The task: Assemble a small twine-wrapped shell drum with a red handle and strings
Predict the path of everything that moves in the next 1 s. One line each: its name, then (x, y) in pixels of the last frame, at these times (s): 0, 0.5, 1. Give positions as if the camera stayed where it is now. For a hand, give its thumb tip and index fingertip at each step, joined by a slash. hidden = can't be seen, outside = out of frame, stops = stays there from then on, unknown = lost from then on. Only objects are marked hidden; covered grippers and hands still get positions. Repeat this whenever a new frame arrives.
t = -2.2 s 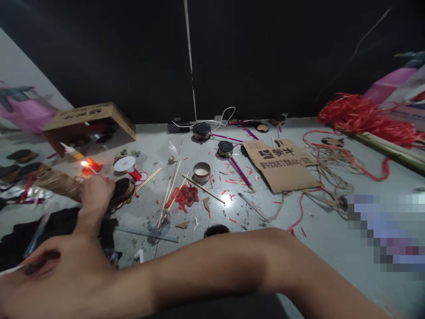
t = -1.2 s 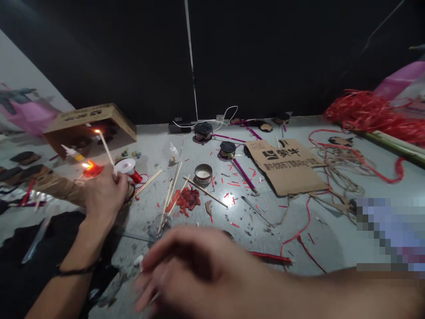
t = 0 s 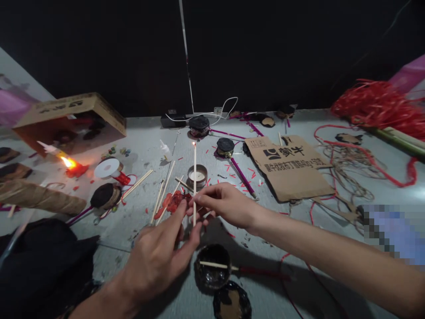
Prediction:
wooden stick with a burnt tip: (195, 185) (220, 202) (227, 199)
left hand: (195, 226)/(193, 201) (173, 221)/(177, 211) (168, 230)/(177, 228)
right hand: (187, 196)/(190, 213) (216, 214)/(222, 224) (230, 209)/(237, 219)

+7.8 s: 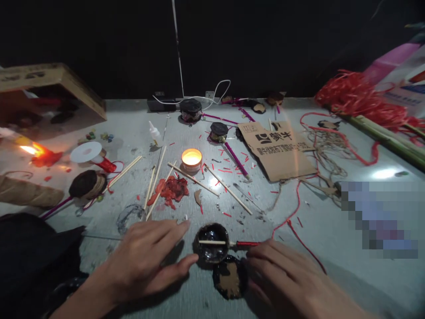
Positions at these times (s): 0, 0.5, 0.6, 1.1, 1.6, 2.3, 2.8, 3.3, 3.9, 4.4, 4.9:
translucent hot glue stick: (250, 200) (250, 200) (250, 200) (265, 165) (213, 152) stops
open black drum shell with red handle: (212, 244) (212, 244) (212, 244) (212, 244) (212, 244) (212, 244) (212, 244) (212, 244) (213, 242) (212, 241) (208, 231)
right hand: (261, 273)/(247, 264) (283, 231)/(271, 223) (273, 210)/(267, 206) (274, 175)/(273, 175) (218, 151)/(215, 154) stops

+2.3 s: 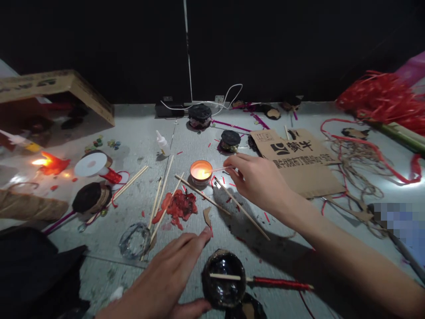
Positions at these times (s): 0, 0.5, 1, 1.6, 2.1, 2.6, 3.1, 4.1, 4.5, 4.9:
open black drum shell with red handle: (224, 278) (224, 278) (224, 278) (227, 276) (225, 273) (220, 259) stops
left hand: (200, 302)/(212, 235) (195, 297)/(201, 230) outside/(221, 228) (208, 295)/(213, 230) (204, 288)/(211, 234) (204, 277)/(205, 230) (205, 278)/(206, 231) (205, 277)/(214, 236) (204, 276)/(215, 238) (205, 278)/(210, 228)

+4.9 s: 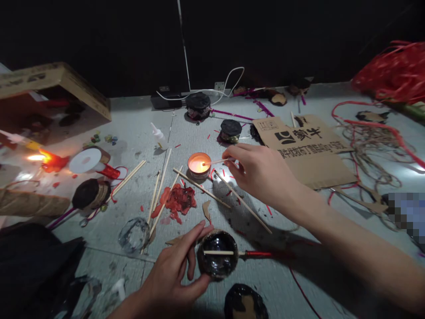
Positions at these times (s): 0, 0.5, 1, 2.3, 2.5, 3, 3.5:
translucent hot glue stick: (224, 159) (224, 160) (224, 161) (265, 244) (266, 249) (268, 259) (268, 266)
right hand: (232, 162)/(226, 163) (233, 162)/(225, 163) (233, 164)/(226, 164) (294, 252)/(283, 248) (296, 259)/(282, 251) (300, 276)/(284, 260) (296, 278)/(282, 269)

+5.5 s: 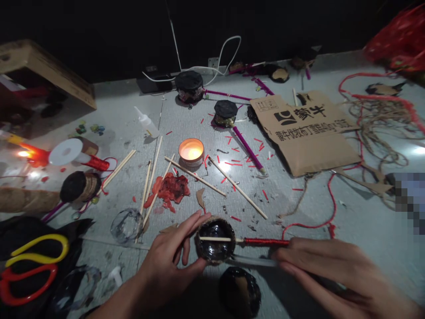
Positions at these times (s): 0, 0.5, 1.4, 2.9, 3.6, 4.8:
translucent hot glue stick: (255, 261) (252, 263) (244, 266) (211, 146) stops
right hand: (288, 273)/(270, 264) (286, 272)/(270, 277) (279, 277)/(256, 265) (216, 145)/(213, 153) (214, 146)/(211, 156) (213, 145)/(210, 155)

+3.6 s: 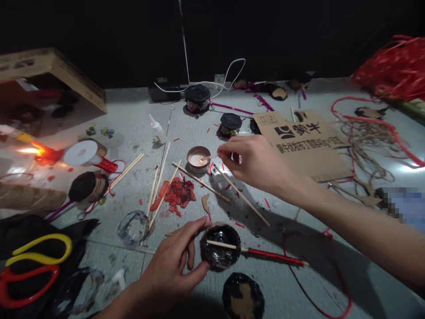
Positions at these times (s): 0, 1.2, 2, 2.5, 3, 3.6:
translucent hot glue stick: (220, 155) (220, 156) (220, 156) (262, 197) (260, 231) (249, 231)
right hand: (223, 154)/(219, 163) (223, 154)/(218, 162) (221, 154)/(218, 162) (288, 201)/(276, 200) (294, 245)/(279, 241) (277, 243)/(259, 239)

